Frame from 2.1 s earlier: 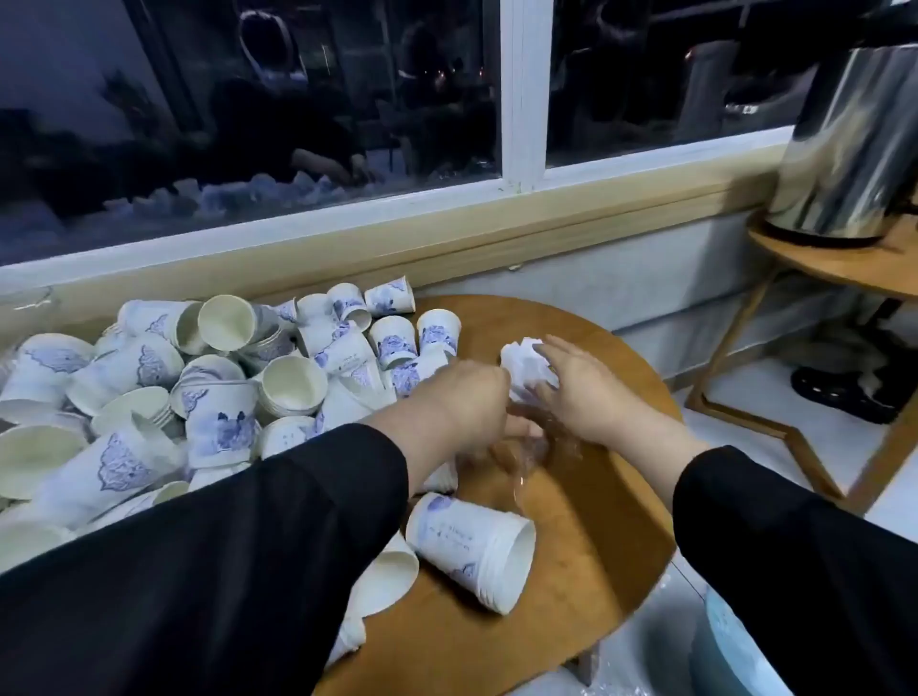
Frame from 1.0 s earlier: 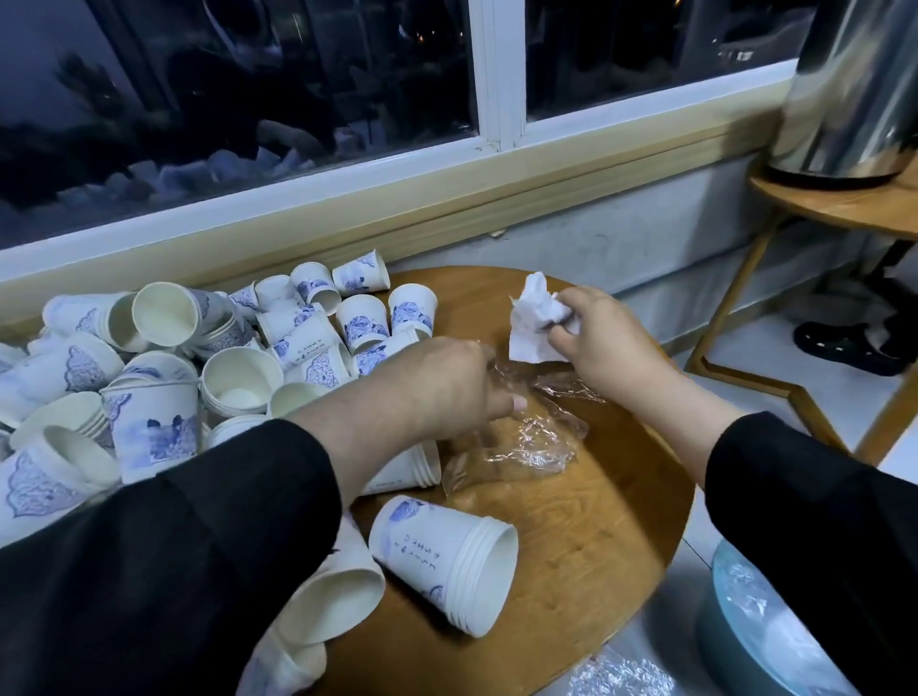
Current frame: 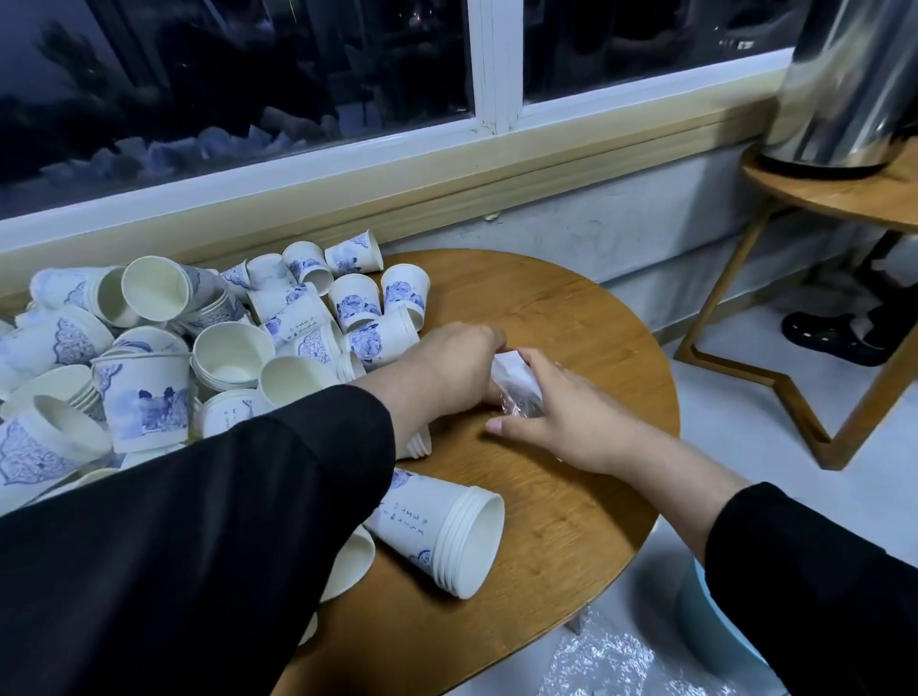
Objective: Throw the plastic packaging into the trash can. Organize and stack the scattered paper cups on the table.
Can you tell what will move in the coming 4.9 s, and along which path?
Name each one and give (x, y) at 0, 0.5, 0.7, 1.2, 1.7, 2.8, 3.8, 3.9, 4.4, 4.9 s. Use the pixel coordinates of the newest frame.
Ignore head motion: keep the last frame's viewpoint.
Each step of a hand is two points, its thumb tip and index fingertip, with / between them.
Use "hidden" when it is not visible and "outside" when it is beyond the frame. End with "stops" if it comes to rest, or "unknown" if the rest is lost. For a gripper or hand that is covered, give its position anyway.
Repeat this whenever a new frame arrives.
crumpled white paper: (515, 376) (661, 298) (819, 348) (876, 547) hidden hidden hidden hidden hidden hidden
clear plastic wrapper: (516, 402) (613, 326) (766, 386) (871, 566) (795, 579) hidden hidden hidden hidden hidden
short stack of paper cups with blue lettering: (438, 528) (438, 528) (438, 528) (438, 528) hidden hidden (438, 499) (438, 490) (181, 612) (226, 575)
left hand: (511, 395)/(499, 364) (628, 309)/(670, 307) (766, 358)/(797, 351) (798, 539)/(790, 531) (750, 589)/(741, 562) (547, 451)/(557, 419) (273, 662)/(245, 538) (273, 670)/(233, 547) outside/(108, 587) outside/(120, 583)
right hand: (485, 425)/(506, 353) (624, 316)/(626, 284) (779, 364)/(772, 328) (864, 567)/(872, 546) (756, 642)/(785, 598) (550, 468)/(534, 421) (402, 557)/(454, 484) (398, 546)/(447, 474) outside/(106, 529) (330, 514)/(322, 491)

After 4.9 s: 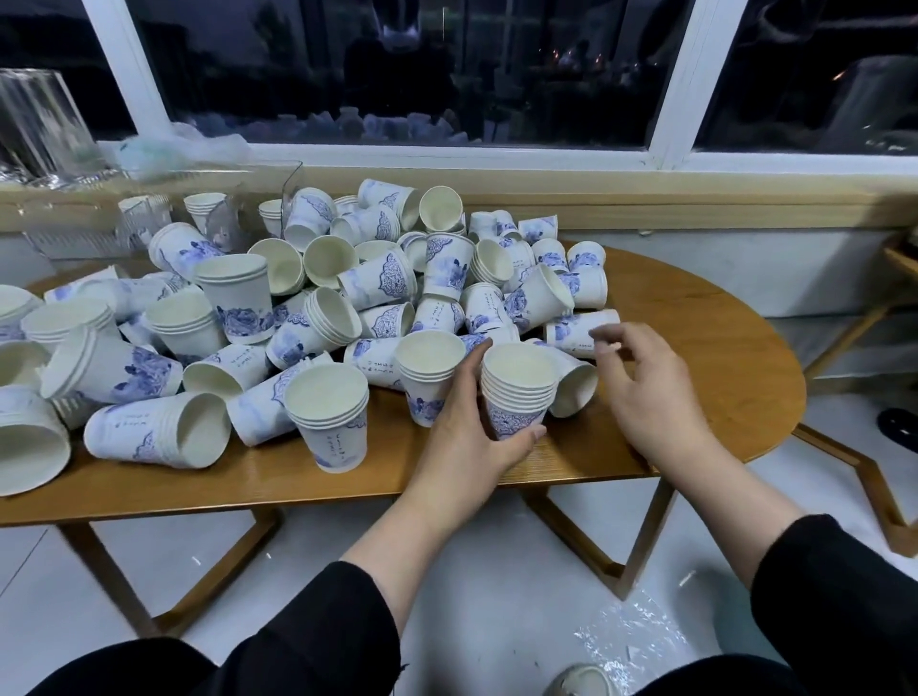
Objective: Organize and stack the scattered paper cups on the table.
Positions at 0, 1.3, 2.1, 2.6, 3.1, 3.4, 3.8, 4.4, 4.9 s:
nested blue-patterned paper cups: (516, 406) (546, 392) (689, 340) stops
blue-patterned paper cup: (569, 382) (551, 354) hidden hidden hidden hidden hidden hidden hidden
short stack of blue floral paper cups: (581, 333) (581, 333) (581, 333) (581, 333) (616, 346) (736, 235) (707, 283) (710, 294) (710, 294)
blue floral paper cup: hidden hidden hidden hidden (572, 330) (572, 330) (572, 330) (566, 331) (718, 212)
left hand: (540, 429)/(488, 340) (553, 434)/(525, 351) (593, 386)/(595, 375) (577, 383)/(582, 363) (575, 385)/(573, 340) (581, 392)/(577, 344) (588, 397)/(584, 355) (556, 376)/(559, 359) (556, 377)/(564, 365)
right hand: (604, 343)/(593, 334) (536, 411)/(560, 335) (678, 349)/(760, 307) (598, 346)/(615, 330) (631, 352)/(628, 339) (764, 244)/(753, 221) (722, 285)/(706, 271) (590, 345)/(576, 339) (766, 208)/(755, 181)

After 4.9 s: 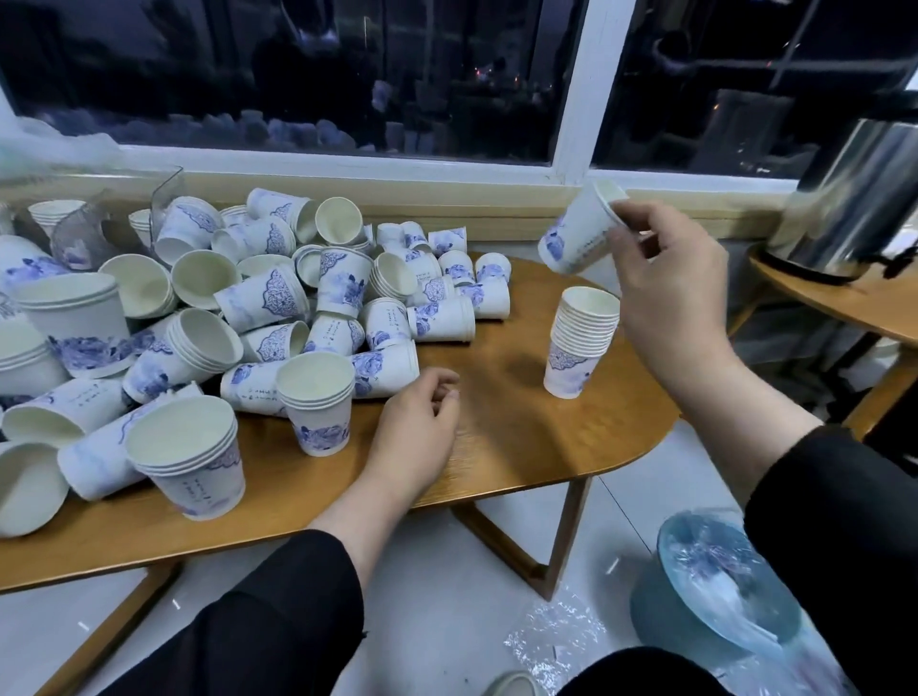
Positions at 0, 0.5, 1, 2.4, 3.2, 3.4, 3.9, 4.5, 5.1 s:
blue floral paper cup: (581, 230) (585, 296) hidden hidden hidden hidden hidden hidden hidden
short stack of paper cups with blue lettering: (188, 456) (188, 456) (198, 455) (325, 428) (330, 417) (328, 419) (407, 391) (525, 333) (556, 202)
nested blue floral paper cups: (384, 369) (384, 369) (384, 369) (384, 369) (317, 332) (313, 374) hidden hidden hidden
left hand: (453, 392)/(462, 379) (448, 393)/(458, 382) (203, 418)/(156, 376) (346, 453)/(287, 373) (351, 452)/(304, 378) (350, 453)/(304, 380) (425, 433)/(381, 368) (539, 367)/(505, 337) (580, 243)/(540, 211)
right hand: (622, 226)/(614, 200) (599, 281)/(607, 250) (298, 433)/(324, 371) (428, 378)/(448, 357) (368, 322)/(352, 298) (326, 402)/(297, 366) (565, 389)/(613, 361) (564, 359)/(601, 317) (550, 361)/(588, 321)

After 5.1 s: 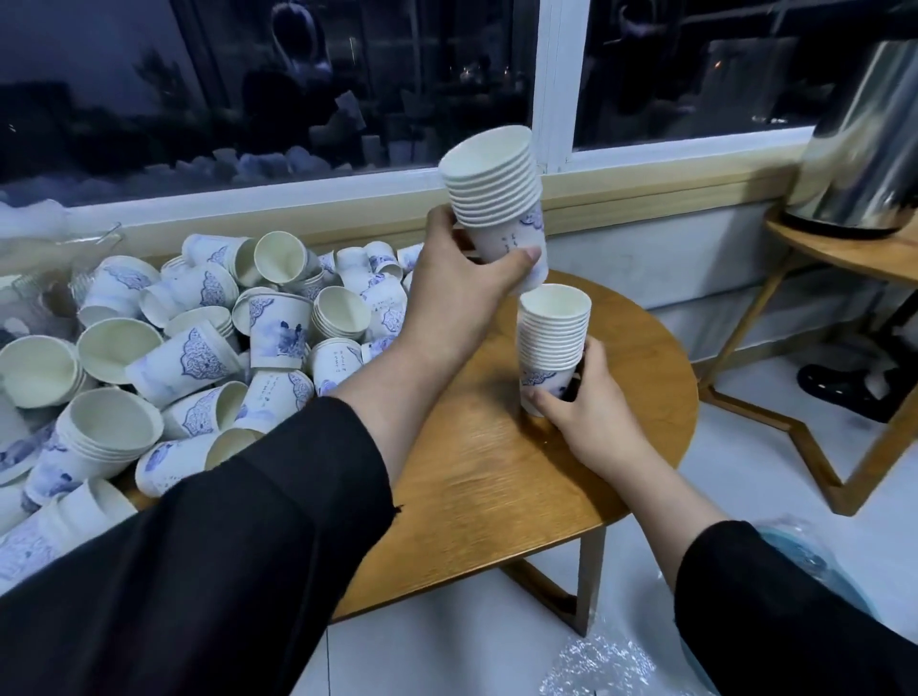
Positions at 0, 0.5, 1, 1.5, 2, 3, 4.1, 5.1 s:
nested blue-patterned paper cups: (549, 356) (548, 357) (559, 340) stops
short stack of paper cups with blue lettering: (496, 205) (559, 281) (564, 271) (564, 271) (564, 271) hidden hidden hidden
paper cup with blue lettering: (194, 462) (194, 462) (194, 462) (215, 460) (237, 457) (280, 462) (256, 471) outside
nested blue floral paper cups: (337, 366) (337, 366) (337, 366) (337, 366) (338, 376) (347, 369) (257, 426) outside
short stack of paper cups with blue ornament: (60, 534) (60, 534) (60, 534) (60, 534) (60, 534) (60, 534) (60, 534) (138, 537)
left hand: (528, 251)/(478, 218) (588, 279)/(511, 209) (504, 322)/(493, 289) (227, 493)/(223, 409) (210, 487)/(218, 429) (287, 495)/(236, 414) (274, 492)/(194, 397) outside
right hand: (525, 391)/(566, 336) (529, 388)/(568, 332) (536, 379)/(601, 317) (371, 450)/(396, 415) (306, 389)/(370, 373) (325, 404)/(382, 318) (237, 432)/(225, 406) (43, 607)/(37, 592)

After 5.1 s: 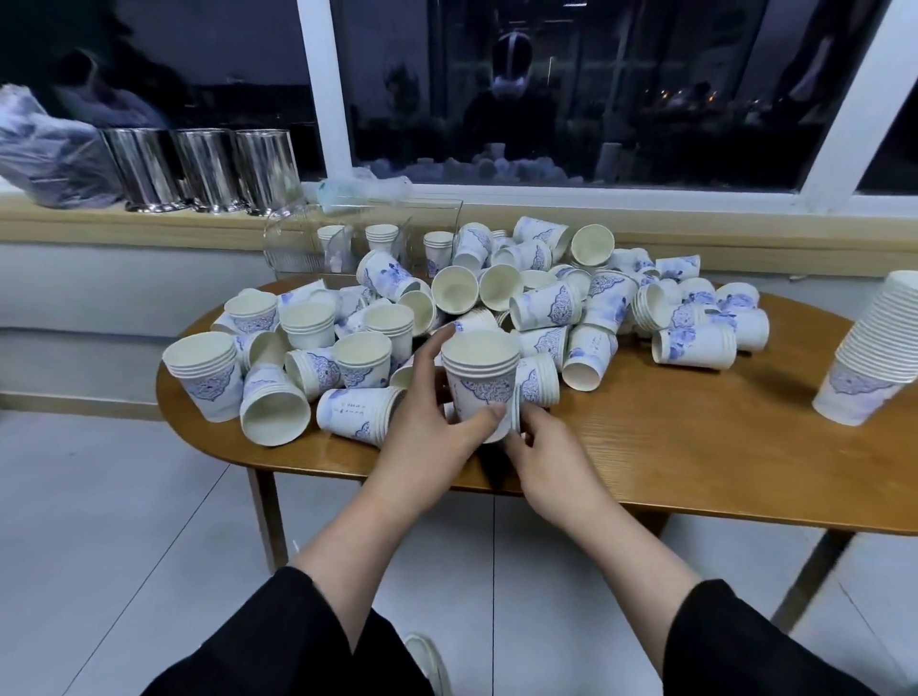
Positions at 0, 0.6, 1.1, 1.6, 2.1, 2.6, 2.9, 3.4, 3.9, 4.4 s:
paper cup with blue lettering: (482, 390) (537, 405) (507, 403) (499, 389) (512, 393) (527, 398) (631, 396) (793, 394) (786, 371) (786, 371)
nested blue floral paper cups: (480, 352) (543, 381) hidden hidden hidden hidden hidden hidden hidden hidden
short stack of paper cups with blue ornament: (514, 412) (627, 315) (523, 349) (502, 351) (515, 358) hidden hidden hidden hidden hidden
short stack of paper cups with blue lettering: (538, 380) hidden hidden (543, 379) (610, 311) (542, 355) hidden hidden hidden hidden
paper cup with blue ornament: (588, 356) (588, 356) (588, 356) (588, 356) (588, 356) (588, 356) (588, 356) (588, 356) (597, 349) (587, 375)
left hand: (496, 409)/(462, 327) (552, 437)/(513, 343) (523, 426)/(478, 340) (517, 412)/(465, 331) (523, 423)/(478, 339) (536, 434)/(503, 342) (628, 441)/(590, 355) (722, 437)/(721, 390) (623, 374)/(591, 342) (592, 395)/(569, 347)
right hand: (501, 426)/(493, 418) (667, 327)/(662, 327) (535, 359)/(511, 329) (540, 389)/(536, 390) (642, 325)/(642, 307) (549, 374)/(552, 331) (603, 406)/(658, 333) (752, 399)/(815, 355) (714, 428)/(733, 442) (636, 368)/(663, 339)

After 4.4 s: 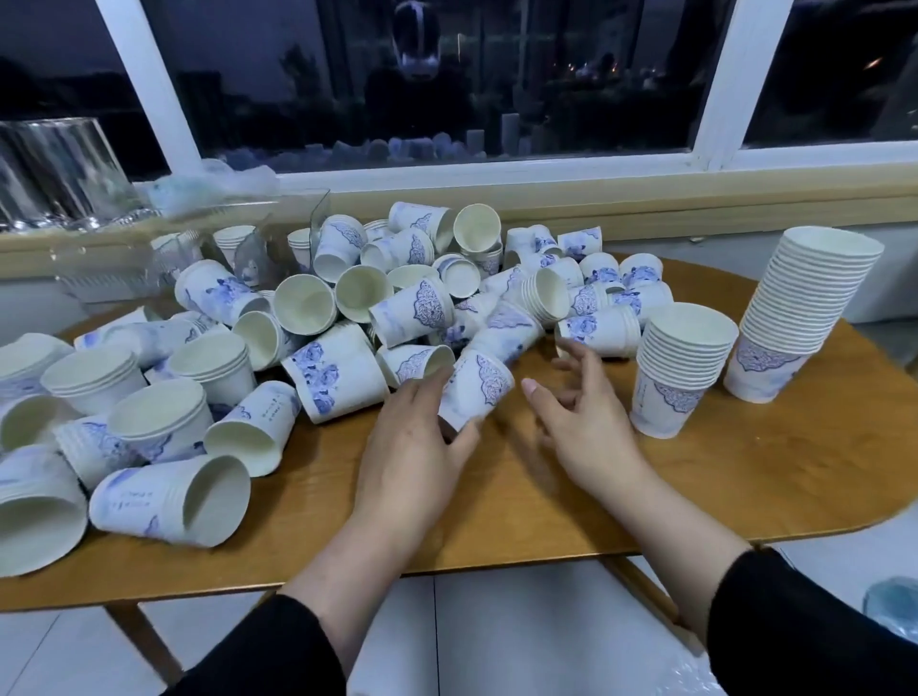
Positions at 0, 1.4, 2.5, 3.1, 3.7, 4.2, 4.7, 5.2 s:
paper cup with blue ornament: (475, 389) (501, 363) hidden hidden hidden hidden hidden hidden
nested blue floral paper cups: (506, 332) (530, 321) hidden hidden hidden hidden hidden hidden
blue-patterned paper cup: (412, 311) (412, 311) hidden (480, 353) (497, 357) (530, 329) (493, 378) (453, 398)
blue floral paper cup: (415, 363) (415, 363) (415, 363) (415, 363) (423, 389) (446, 358) (469, 400) (395, 430)
left hand: (476, 419)/(444, 362) (489, 440)/(456, 354) (464, 335)/(432, 289) (465, 369)/(452, 349) (374, 397)/(433, 361) (450, 394)/(433, 352) (490, 431)/(468, 348) (277, 485)/(265, 401)
right hand: (522, 380)/(552, 337) (529, 360)/(528, 344) (535, 437)/(529, 395) (516, 410)/(539, 361) (521, 366)/(525, 364) (560, 352)/(563, 351) (495, 398)/(482, 406) (443, 416)/(444, 414)

